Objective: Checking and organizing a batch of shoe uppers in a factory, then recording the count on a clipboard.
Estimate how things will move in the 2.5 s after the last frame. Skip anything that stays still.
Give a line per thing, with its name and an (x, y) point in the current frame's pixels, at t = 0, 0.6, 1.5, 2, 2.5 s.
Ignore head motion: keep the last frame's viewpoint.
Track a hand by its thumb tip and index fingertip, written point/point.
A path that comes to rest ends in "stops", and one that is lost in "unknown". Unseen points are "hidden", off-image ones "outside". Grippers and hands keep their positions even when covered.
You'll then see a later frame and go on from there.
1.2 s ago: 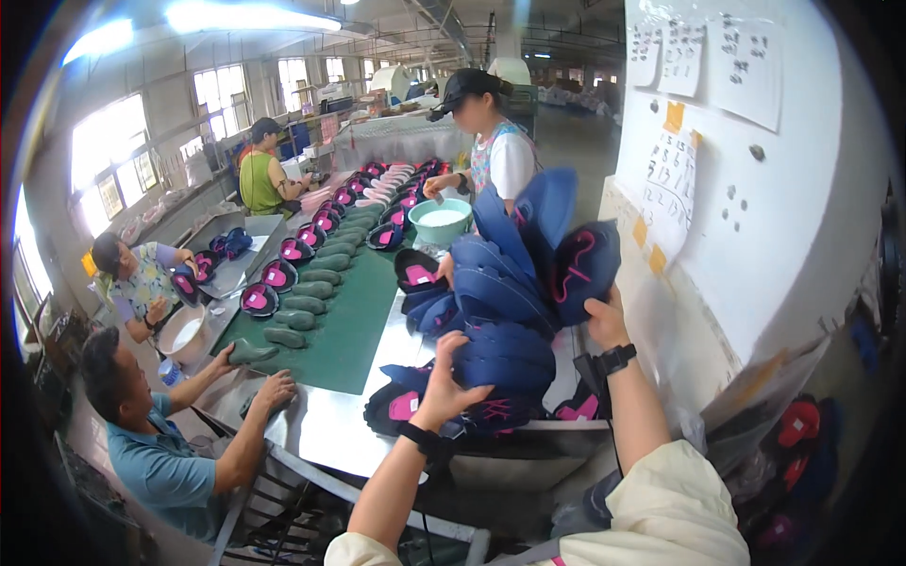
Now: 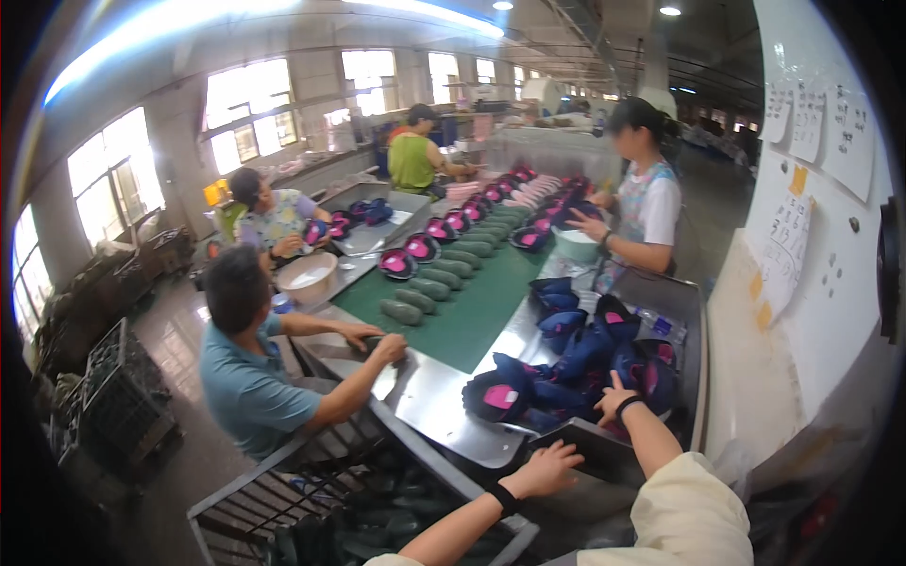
left hand: (572, 483)/(581, 459) outside unknown
right hand: (597, 426)/(595, 406) (546, 436)/(549, 410) unknown

